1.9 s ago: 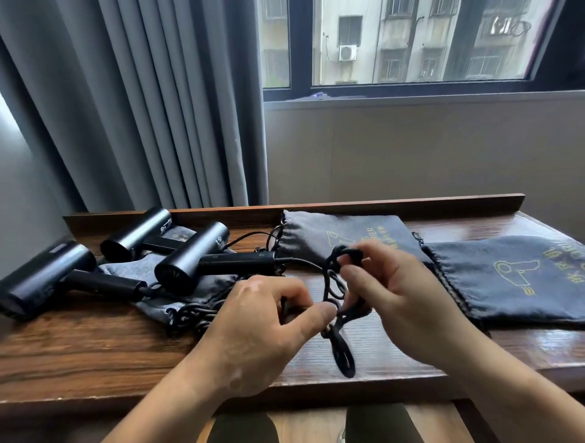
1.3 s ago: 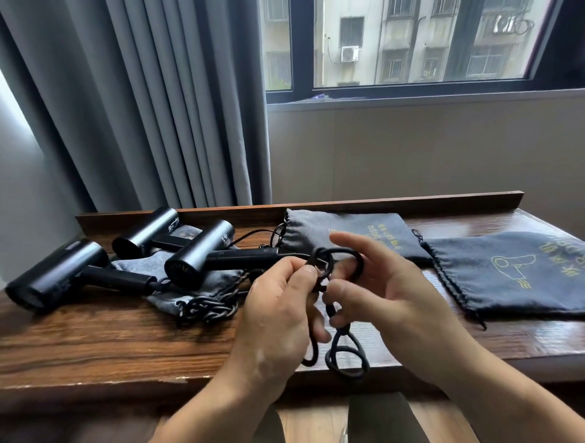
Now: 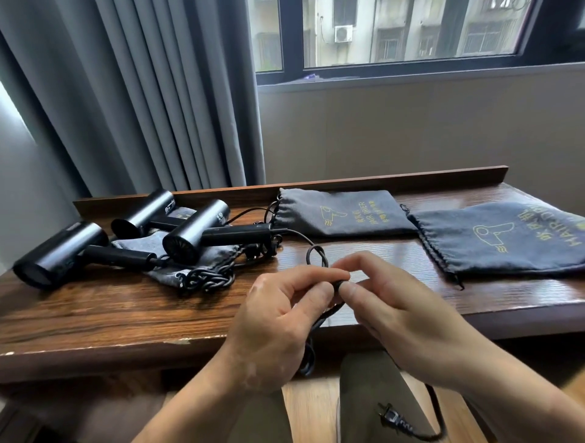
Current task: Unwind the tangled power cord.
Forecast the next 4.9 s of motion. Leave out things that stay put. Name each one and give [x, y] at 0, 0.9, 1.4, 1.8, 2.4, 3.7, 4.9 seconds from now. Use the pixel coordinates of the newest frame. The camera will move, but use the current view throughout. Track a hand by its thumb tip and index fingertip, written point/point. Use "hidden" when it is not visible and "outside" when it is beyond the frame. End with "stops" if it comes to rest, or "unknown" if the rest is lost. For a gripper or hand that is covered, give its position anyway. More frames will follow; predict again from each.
black power cord with plug: [326, 297] [327, 286] [318, 289] [333, 297] [315, 286] [350, 307] [360, 312]
left hand: [325, 284]/[349, 274] [304, 249]/[315, 262] [313, 250]/[309, 260] [330, 277]/[344, 270] [253, 242]/[236, 274] [341, 296]/[346, 299] [345, 290]/[369, 279]
right hand: [339, 281]/[330, 283] [346, 274]/[355, 276] [354, 288]/[366, 291] [354, 283]/[362, 284] [365, 268]/[365, 277] [393, 273]/[388, 271] [365, 293]/[358, 282]

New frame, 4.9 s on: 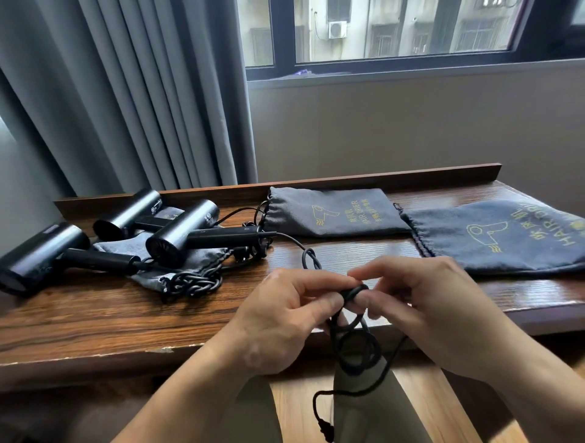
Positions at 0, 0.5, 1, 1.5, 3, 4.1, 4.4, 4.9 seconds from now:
black power cord with plug: [350, 320] [338, 293] [338, 287] [340, 290] [343, 303] [358, 280] [364, 277] [351, 270]
left hand: [334, 295]/[360, 284] [305, 267]/[333, 249] [293, 259]/[308, 246] [281, 255]/[284, 227] [343, 285]/[349, 278] [399, 387]/[398, 392] [385, 306]/[369, 276] [344, 304]/[336, 252]
right hand: [356, 298]/[348, 287] [353, 281]/[360, 279] [361, 271]/[371, 275] [357, 277]/[368, 281] [353, 289]/[365, 290] [362, 238]/[364, 242] [378, 236]/[375, 237] [380, 230]/[385, 243]

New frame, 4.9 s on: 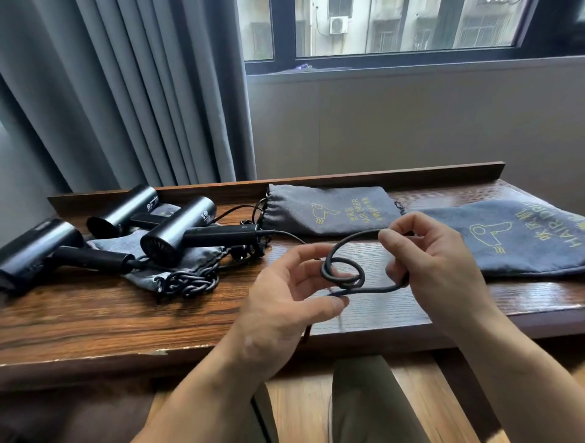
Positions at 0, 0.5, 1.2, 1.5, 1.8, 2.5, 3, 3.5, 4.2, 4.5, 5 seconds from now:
black power cord with plug: [352, 272] [333, 266] [337, 294] [339, 288] [350, 302] [347, 307] [339, 294] [342, 296] [345, 299] [351, 313] [334, 312]
left hand: [344, 307]/[337, 253] [312, 269]/[311, 249] [352, 282]/[324, 267] [308, 244]/[304, 259] [340, 282]/[355, 268] [335, 293]/[338, 280] [274, 260]/[274, 221] [278, 232]/[281, 253] [283, 237]/[267, 257] [318, 300]/[333, 257] [266, 234]/[255, 273]
right hand: [382, 231]/[388, 244] [371, 256]/[362, 252] [337, 277]/[341, 280] [354, 264]/[372, 265] [339, 271]/[364, 276] [334, 277]/[356, 281] [337, 275]/[367, 276] [353, 276]/[377, 280] [367, 275]/[386, 284] [342, 277]/[365, 286] [376, 290]/[401, 303]

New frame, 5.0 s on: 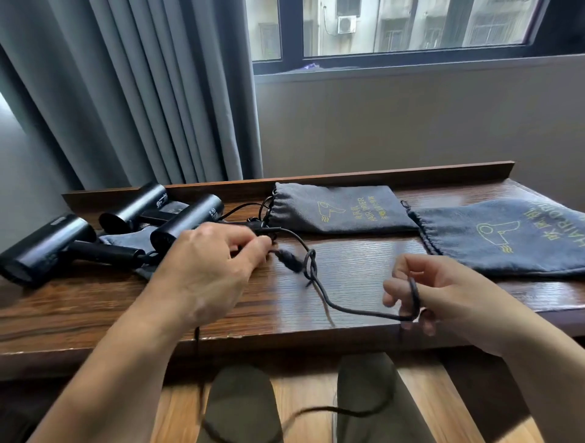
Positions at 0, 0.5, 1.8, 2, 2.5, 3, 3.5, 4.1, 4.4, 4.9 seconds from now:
black power cord with plug: [338, 306] [355, 314] [318, 266] [323, 279] [316, 274] [312, 281] [307, 274] [300, 275] [310, 277] [308, 290]
left hand: [273, 229]/[261, 267] [320, 258]/[305, 264] [298, 230]/[305, 238] [297, 230]/[305, 237] [304, 229]/[310, 239] [249, 205]/[264, 220] [278, 230]/[289, 231] [280, 247]/[287, 234] [285, 247]/[286, 238] [288, 238]/[281, 213]
right hand: [380, 285]/[404, 298] [413, 284]/[376, 295] [339, 269]/[337, 266] [339, 262]/[335, 275] [306, 242]/[308, 247] [358, 232]/[373, 258] [317, 248]/[306, 238] [286, 240]/[288, 233] [288, 244]/[282, 230] [280, 247]/[269, 237]

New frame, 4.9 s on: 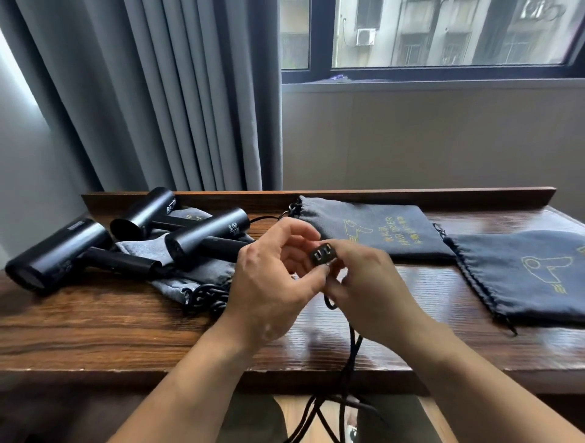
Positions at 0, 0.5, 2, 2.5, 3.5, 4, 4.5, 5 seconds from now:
black power cord with plug: [347, 329] [350, 313] [352, 327] [351, 320] [384, 274] [361, 293] [384, 282] [371, 293]
left hand: [327, 267]/[321, 239] [361, 278]/[356, 276] [351, 280]/[357, 283] [359, 288]/[352, 295] [360, 300]/[359, 292] [359, 304]/[364, 269] [366, 285]/[359, 301] [361, 289]/[339, 290]
right hand: [313, 274]/[303, 262] [414, 206]/[403, 217] [334, 280]/[333, 272] [352, 249]/[354, 253] [389, 224]/[382, 219] [330, 302]/[333, 285] [362, 246]/[372, 248] [359, 294]/[368, 285]

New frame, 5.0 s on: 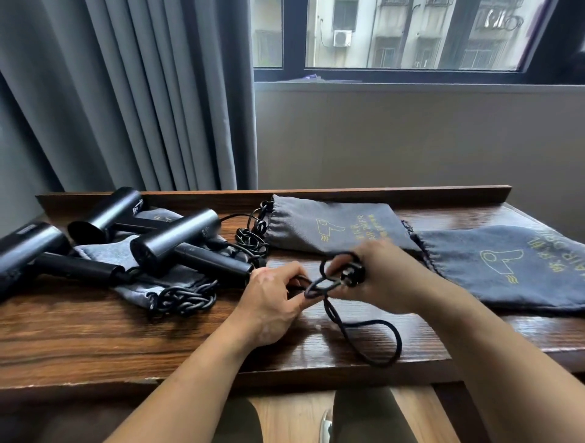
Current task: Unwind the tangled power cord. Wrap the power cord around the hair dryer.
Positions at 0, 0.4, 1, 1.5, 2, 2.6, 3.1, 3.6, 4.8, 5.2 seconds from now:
black folding hair dryer: [178, 242] [178, 242] [178, 242] [178, 242] [178, 242] [178, 242] [178, 242] [186, 233] [245, 240] [254, 252]
black power cord with plug: [340, 290] [363, 271] [379, 240] [351, 276] [414, 219] [356, 203] [347, 221] [396, 244] stops
left hand: [329, 286]/[309, 289] [323, 281]/[308, 286] [319, 277]/[302, 293] [324, 285]/[307, 282] [308, 272]/[303, 287] [310, 234]/[300, 255] [318, 265]/[312, 254] [197, 232]/[176, 218] [255, 240]/[243, 198] [269, 253]/[263, 215]
right hand: [328, 292]/[337, 282] [355, 269]/[369, 275] [376, 204]/[375, 218] [366, 289]/[376, 284] [421, 202]/[428, 206] [345, 222]/[362, 218] [373, 215]/[381, 215] [246, 283]/[266, 256] [316, 255]/[319, 211] [316, 243]/[313, 190]

